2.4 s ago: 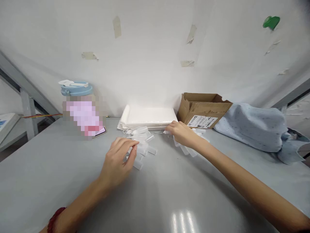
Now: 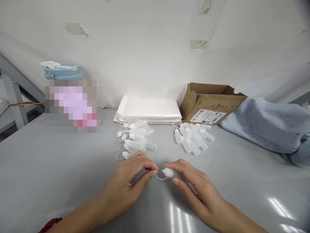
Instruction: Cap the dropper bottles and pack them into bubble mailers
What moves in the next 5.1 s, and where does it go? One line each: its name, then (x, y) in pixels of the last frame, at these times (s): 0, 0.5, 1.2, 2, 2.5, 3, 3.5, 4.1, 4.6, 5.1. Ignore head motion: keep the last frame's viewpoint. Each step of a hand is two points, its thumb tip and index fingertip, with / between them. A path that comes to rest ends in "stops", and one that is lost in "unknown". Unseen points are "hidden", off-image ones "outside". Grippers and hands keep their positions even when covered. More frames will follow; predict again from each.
translucent dropper bottle with tethered cap: (173, 173) (172, 173) (170, 176) (166, 181) (168, 179) (166, 180) (168, 173) (159, 155) (138, 132) hidden
translucent dropper bottle with tethered cap: (177, 136) (177, 136) (177, 136) (177, 136) (177, 136) (177, 136) (177, 136) (177, 136) (177, 136) (185, 138)
left hand: (153, 169)/(158, 175) (152, 169)/(157, 175) (153, 172)/(160, 177) (153, 177)/(164, 183) (152, 173)/(159, 181) (152, 179)/(157, 188) (152, 169)/(158, 170) (142, 161)/(147, 163) (126, 135)/(128, 130) (131, 142)/(136, 138)
right hand: (176, 181)/(164, 170) (176, 181)/(165, 171) (178, 185)/(164, 172) (174, 186)/(161, 174) (177, 185)/(164, 172) (173, 188)/(162, 173) (174, 182)/(164, 167) (175, 178)/(168, 159) (169, 158)/(173, 142) (190, 145)/(182, 144)

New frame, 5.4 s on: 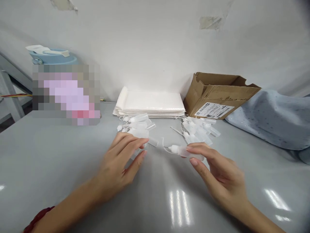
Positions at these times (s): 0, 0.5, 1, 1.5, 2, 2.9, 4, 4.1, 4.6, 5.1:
translucent dropper bottle with tethered cap: (184, 151) (180, 164) (180, 165) (179, 163) (177, 167) (175, 170) (175, 174) (176, 173) (175, 173) (173, 172)
left hand: (142, 151)/(151, 143) (147, 156)/(153, 159) (146, 156)/(154, 155) (152, 161)/(157, 169) (152, 162)/(158, 170) (152, 167)/(157, 172) (152, 168)/(159, 169) (151, 167)/(158, 169) (151, 171)/(159, 177) (151, 171)/(160, 173)
right hand: (192, 160)/(186, 153) (186, 168)/(181, 162) (188, 170)/(182, 165) (185, 168)/(181, 162) (186, 178)/(178, 172) (185, 180)/(175, 180) (175, 181)/(164, 170) (177, 181)/(167, 166) (178, 179)/(167, 167) (180, 175)/(168, 163)

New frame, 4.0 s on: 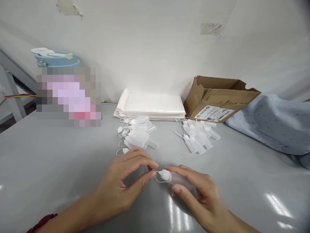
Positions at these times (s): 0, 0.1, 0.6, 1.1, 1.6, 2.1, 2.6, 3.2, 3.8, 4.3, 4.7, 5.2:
translucent dropper bottle with tethered cap: (175, 178) (176, 178) (175, 178) (173, 176) (170, 179) (142, 127) hidden hidden hidden hidden hidden hidden
translucent dropper bottle with tethered cap: (189, 144) (189, 144) (189, 144) (189, 144) (189, 144) (189, 144) (188, 143) (187, 164) (181, 175) stops
left hand: (152, 171)/(159, 173) (151, 171)/(158, 172) (151, 175)/(159, 181) (151, 174)/(160, 177) (151, 175)/(160, 179) (124, 133)/(129, 132) (144, 159)/(152, 161) (151, 164)/(161, 155) (155, 167)/(161, 171) (155, 166)/(159, 172) (155, 168)/(159, 174) (156, 167)/(159, 175)
right hand: (175, 186)/(164, 174) (177, 185)/(167, 170) (178, 183)/(167, 170) (180, 179)/(168, 166) (177, 184)/(167, 168) (179, 152)/(182, 134) (187, 146)/(182, 139) (188, 166)/(178, 155) (182, 173)/(172, 166) stops

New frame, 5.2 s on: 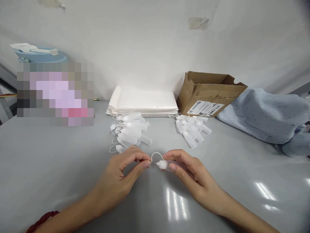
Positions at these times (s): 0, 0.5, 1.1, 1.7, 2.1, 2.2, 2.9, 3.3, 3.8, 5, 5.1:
translucent dropper bottle with tethered cap: (168, 166) (166, 168) (167, 164) (163, 169) (161, 170) (161, 170) (129, 117) stops
translucent dropper bottle with tethered cap: (189, 140) (189, 140) (189, 140) (189, 140) (189, 140) (189, 140) (188, 138) (187, 137) (192, 144) (170, 168) (169, 169)
left hand: (147, 161)/(150, 167) (148, 165)/(153, 170) (149, 165)/(155, 159) (149, 166)/(156, 171) (149, 169)/(156, 175) (149, 168)/(156, 174) (111, 122)/(112, 116) (111, 125)/(114, 121) (117, 133)/(122, 130) (143, 162)/(151, 163) (144, 162)/(152, 163)
right hand: (171, 165)/(162, 161) (168, 167)/(165, 167) (170, 163)/(169, 162) (166, 168)/(165, 167) (165, 168)/(162, 166) (165, 168)/(162, 164) (178, 144)/(178, 132) (187, 139)/(182, 133) (188, 141)/(189, 135) (174, 162)/(168, 158) (172, 164)/(167, 159)

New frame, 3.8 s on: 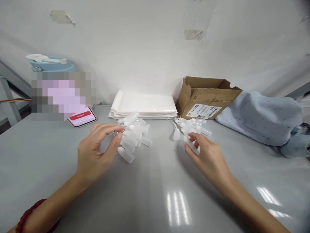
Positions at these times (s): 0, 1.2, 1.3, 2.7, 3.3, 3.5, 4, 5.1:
translucent dropper bottle with tethered cap: (191, 145) (168, 167) (168, 167) (165, 172) (163, 172) (164, 172) (165, 174) (165, 174)
left hand: (120, 134)/(124, 131) (144, 161)/(151, 163) (144, 161)/(151, 163) (147, 166)/(153, 171) (147, 170)/(152, 171) (148, 168)/(152, 170) (148, 169)/(155, 174) (150, 168)/(155, 173)
right hand: (187, 142)/(188, 136) (172, 162)/(167, 158) (171, 163)/(166, 159) (168, 167)/(164, 163) (167, 168)/(163, 162) (167, 166)/(164, 160) (164, 165)/(165, 159) (165, 162)/(164, 157)

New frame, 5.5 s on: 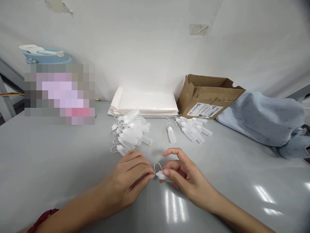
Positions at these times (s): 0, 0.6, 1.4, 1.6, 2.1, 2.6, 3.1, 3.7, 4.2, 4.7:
translucent dropper bottle with tethered cap: (165, 176) (136, 126) hidden hidden hidden hidden hidden hidden hidden hidden
translucent dropper bottle with tethered cap: (171, 135) (171, 135) (176, 146) (176, 148) (174, 159) (172, 165) (170, 167) (168, 170) (167, 171) (165, 174)
left hand: (150, 172)/(156, 178) (118, 132)/(119, 133) (150, 170)/(156, 174) (146, 160)/(151, 159) (147, 159)/(152, 161) (150, 163)/(157, 166) (150, 164)/(157, 168) (150, 168)/(156, 173) (149, 170)/(159, 174) (151, 172)/(159, 173)
right hand: (163, 167)/(163, 160) (167, 159)/(167, 137) (177, 148)/(171, 142) (178, 151)/(172, 143) (174, 160)/(168, 153) (173, 164)/(166, 160) (172, 167)/(164, 162) (169, 170)/(161, 169) (167, 172)/(159, 170) (166, 176)/(158, 171)

